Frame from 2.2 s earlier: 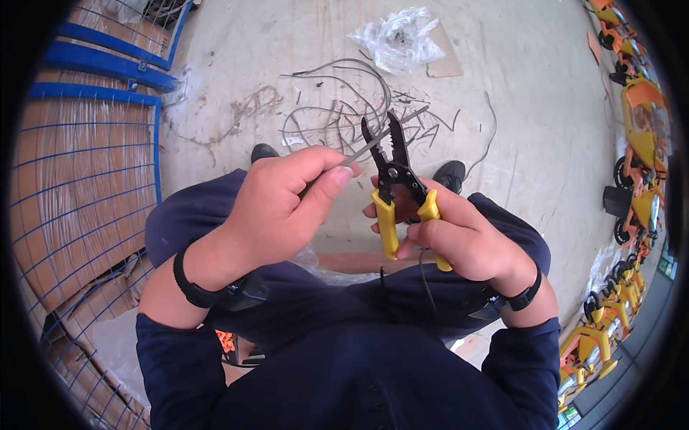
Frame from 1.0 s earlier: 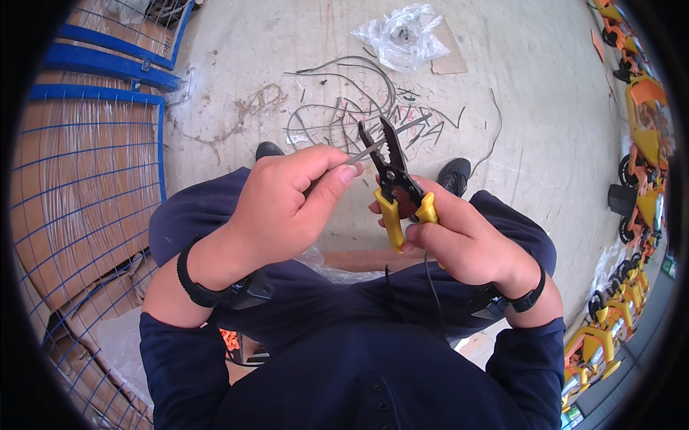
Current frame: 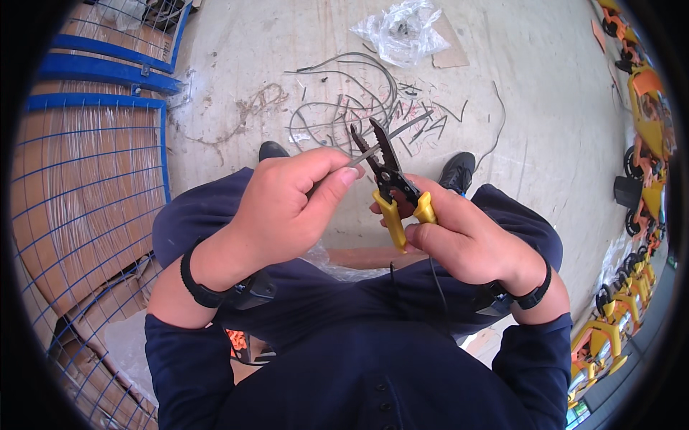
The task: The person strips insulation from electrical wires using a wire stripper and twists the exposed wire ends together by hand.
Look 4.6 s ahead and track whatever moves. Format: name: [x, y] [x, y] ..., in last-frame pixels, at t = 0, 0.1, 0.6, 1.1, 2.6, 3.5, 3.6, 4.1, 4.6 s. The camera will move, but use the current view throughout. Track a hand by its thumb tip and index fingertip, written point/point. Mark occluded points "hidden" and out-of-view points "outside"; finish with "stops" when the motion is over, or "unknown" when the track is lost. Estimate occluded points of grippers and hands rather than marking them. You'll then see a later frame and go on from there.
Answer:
right hand: [414, 228]/[383, 199] [414, 230]/[384, 195] [415, 232]/[393, 180] [412, 223]/[395, 177] [402, 220]/[394, 190] [395, 223]/[386, 199] [396, 223]/[387, 194] [396, 223]/[389, 206] [399, 221]/[389, 197]

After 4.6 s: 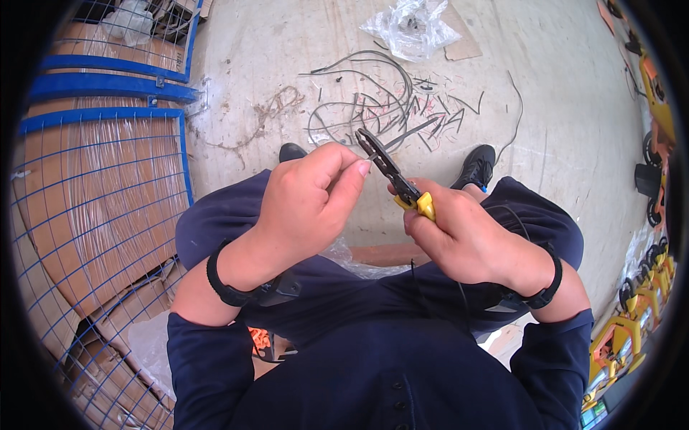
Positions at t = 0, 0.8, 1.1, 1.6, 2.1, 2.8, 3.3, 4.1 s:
yellow-handled wire stripper: [398, 183] [392, 180] [399, 182] [399, 182] [407, 138] [402, 135] stops
gray cable with thin inner wires: [368, 159] [365, 159] [368, 159] [367, 160] [337, 130] [321, 136] [381, 148] [404, 148]
left hand: [360, 166]/[354, 175] [355, 160]/[358, 178] [357, 160]/[362, 181] [357, 157]/[364, 183] [327, 136]/[338, 148] [307, 140]/[314, 148] [359, 154]/[359, 146] [395, 156]/[394, 152]
right hand: [413, 217]/[404, 193] [406, 215]/[402, 175] [409, 217]/[403, 181] [410, 218]/[403, 180] [403, 145]/[418, 156] [410, 131]/[426, 122] [420, 154]/[411, 160] [404, 169]/[395, 160]

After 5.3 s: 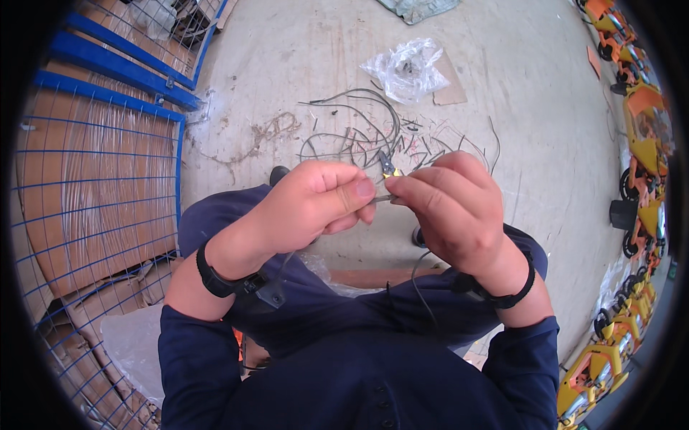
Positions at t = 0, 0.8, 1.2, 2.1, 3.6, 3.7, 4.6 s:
gray cable with thin inner wires: [378, 199] [384, 214] [389, 240] [298, 173] [346, 242] [330, 218] [207, 122]
short gray insulation sleeve: hidden [398, 216] [409, 241] [447, 205] [445, 223] [439, 211] [515, 158]
left hand: [371, 183]/[364, 210] [371, 217]/[376, 206] [367, 231]/[380, 227] [283, 172]/[287, 164] [338, 241]/[337, 246] [323, 222]/[322, 226] [207, 118]/[209, 130]
right hand: [415, 200]/[402, 182] [402, 217]/[391, 237] [416, 247]/[408, 249] [459, 217]/[453, 215] [449, 225]/[457, 221] [448, 215]/[451, 212] [520, 162]/[520, 163]

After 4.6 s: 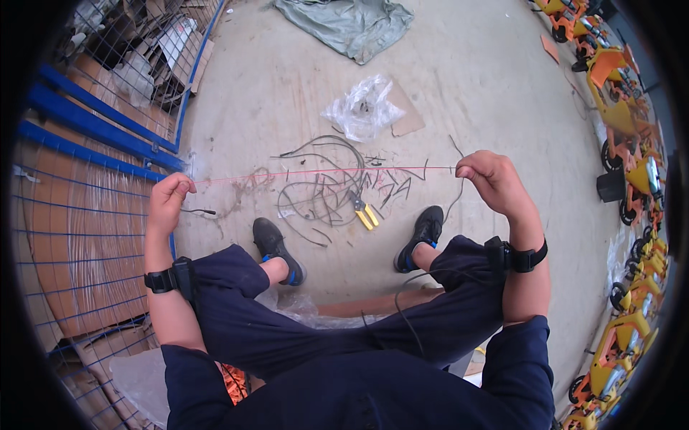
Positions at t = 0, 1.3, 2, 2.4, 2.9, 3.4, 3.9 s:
yellow-handled wire stripper: [361, 209] [361, 209] [359, 209] [357, 198] [323, 146] [325, 178] [333, 184]
gray cable with thin inner wires: [187, 185] [203, 186] [247, 177] [243, 167] [283, 153] [330, 177] [293, 152]
left hand: [187, 182]/[190, 192] [203, 153]/[217, 143] [249, 177]/[257, 165] [244, 160]/[254, 157] [283, 157]/[293, 153] [341, 185]/[347, 185] [286, 165]/[301, 149]
right hand: [460, 170]/[461, 171] [386, 143]/[394, 138] [359, 229]/[370, 215] [360, 209]/[365, 207] [375, 160]/[371, 163] [345, 198]/[335, 185] [381, 229]/[336, 183]

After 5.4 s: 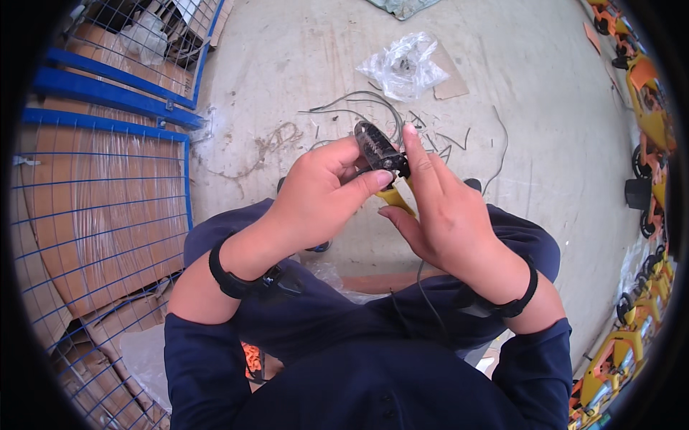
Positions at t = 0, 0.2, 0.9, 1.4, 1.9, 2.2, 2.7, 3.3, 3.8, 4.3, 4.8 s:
yellow-handled wire stripper: [391, 169] [391, 168] [439, 157] [427, 179] [410, 185] [410, 187] [406, 186] [444, 143] [445, 144] [421, 161] [396, 177]
gray cable with thin inner wires: [361, 169] [365, 172] [331, 123] [343, 127] [366, 155] [368, 155] [371, 158] [346, 133] [336, 138] [354, 140] [346, 153]
left hand: [381, 181]/[388, 154] [379, 174]/[392, 149] [325, 130]/[336, 103] [330, 137]/[334, 133] [357, 167]/[361, 152] [359, 167]/[362, 153] [363, 168]/[365, 159] [335, 142]/[344, 151] [322, 137]/[329, 152] [346, 149]/[347, 154] [342, 150]/[351, 101]
right hand: [399, 206]/[413, 125] [397, 215]/[421, 153] [438, 207]/[402, 149] [442, 234]/[384, 186] [432, 239]/[381, 188] [431, 240]/[384, 195] [426, 234]/[384, 198] [451, 182]/[423, 148] [454, 177]/[424, 148] [435, 198]/[402, 166] [407, 209]/[382, 191]

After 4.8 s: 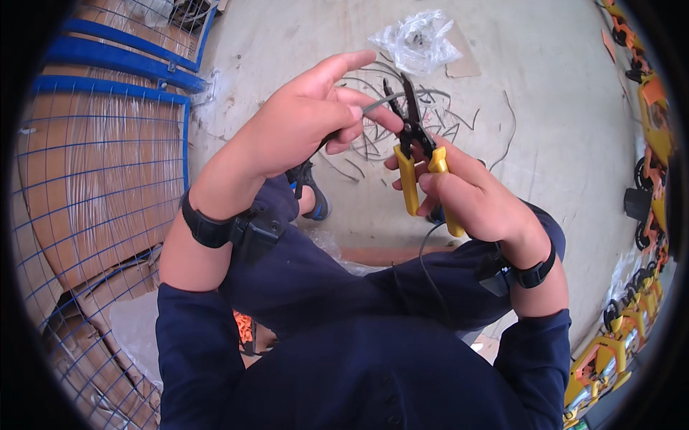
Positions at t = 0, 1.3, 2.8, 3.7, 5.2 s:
gray cable with thin inner wires: [365, 110] [379, 99] [385, 108] [385, 103] [385, 109]
left hand: [363, 104]/[373, 59] [375, 96]/[372, 104] [376, 109]/[375, 110] [374, 111]/[370, 104] [375, 111]/[365, 120]
right hand: [426, 174]/[398, 154] [433, 182]/[396, 151] [406, 160]/[400, 161] [398, 156]/[406, 161] [403, 167]/[411, 180]

